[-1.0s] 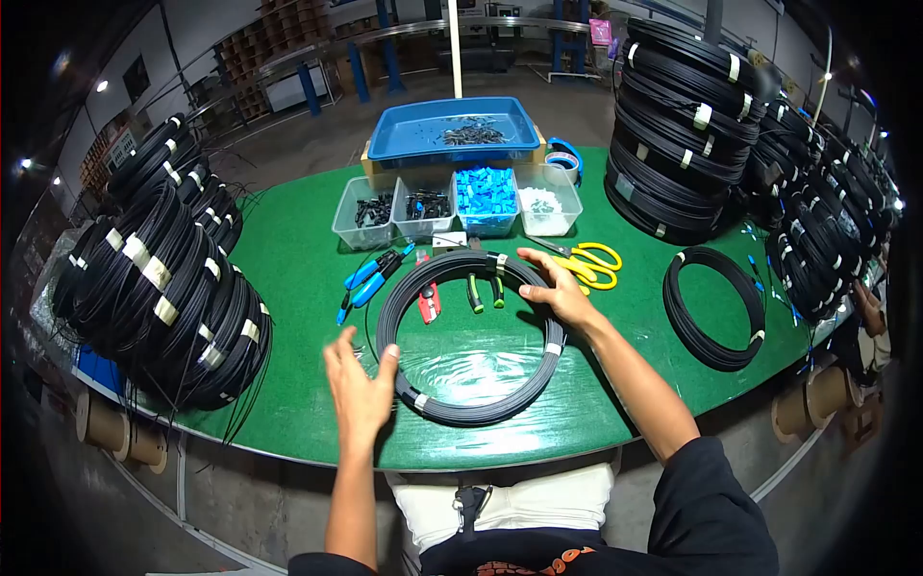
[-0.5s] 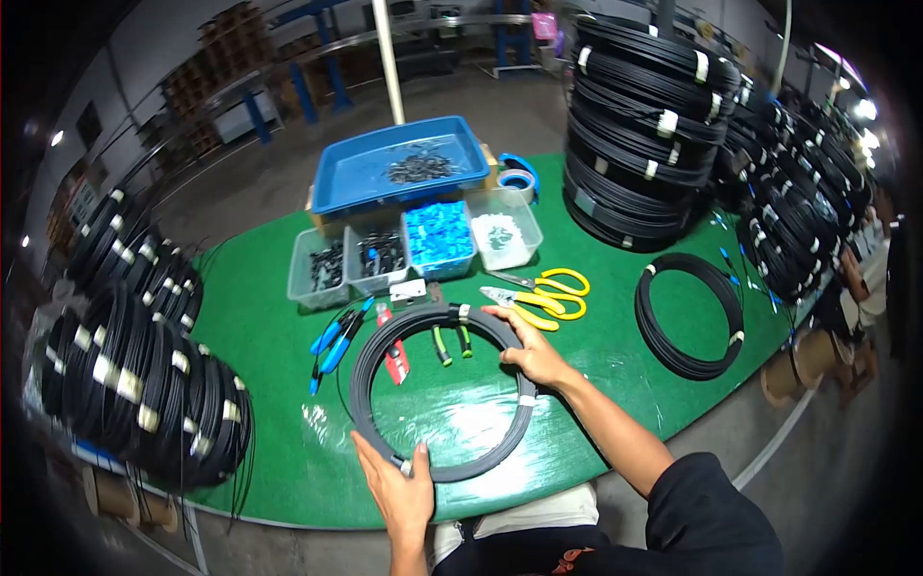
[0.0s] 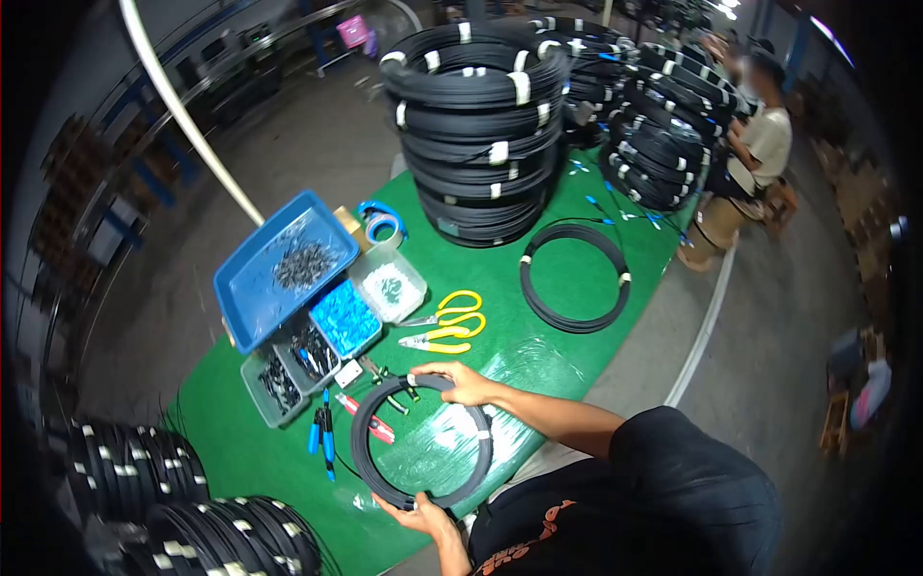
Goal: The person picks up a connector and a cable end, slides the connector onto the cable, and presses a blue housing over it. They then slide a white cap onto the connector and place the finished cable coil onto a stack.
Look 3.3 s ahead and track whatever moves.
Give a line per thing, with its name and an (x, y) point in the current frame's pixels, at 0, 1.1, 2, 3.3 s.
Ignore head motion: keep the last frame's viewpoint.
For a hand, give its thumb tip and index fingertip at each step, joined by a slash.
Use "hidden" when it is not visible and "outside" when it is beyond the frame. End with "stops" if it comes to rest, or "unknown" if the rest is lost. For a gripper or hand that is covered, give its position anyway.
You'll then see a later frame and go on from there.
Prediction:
black cable coil with white tape: (421, 442) (651, 294) (595, 262) (580, 271)
left hand: (421, 495)/(371, 490) (594, 268)/(609, 207) (549, 241)/(562, 211) (530, 262)/(530, 232)
right hand: (444, 399)/(410, 372) (702, 317)/(716, 290) (639, 276)/(650, 260) (624, 292)/(635, 273)

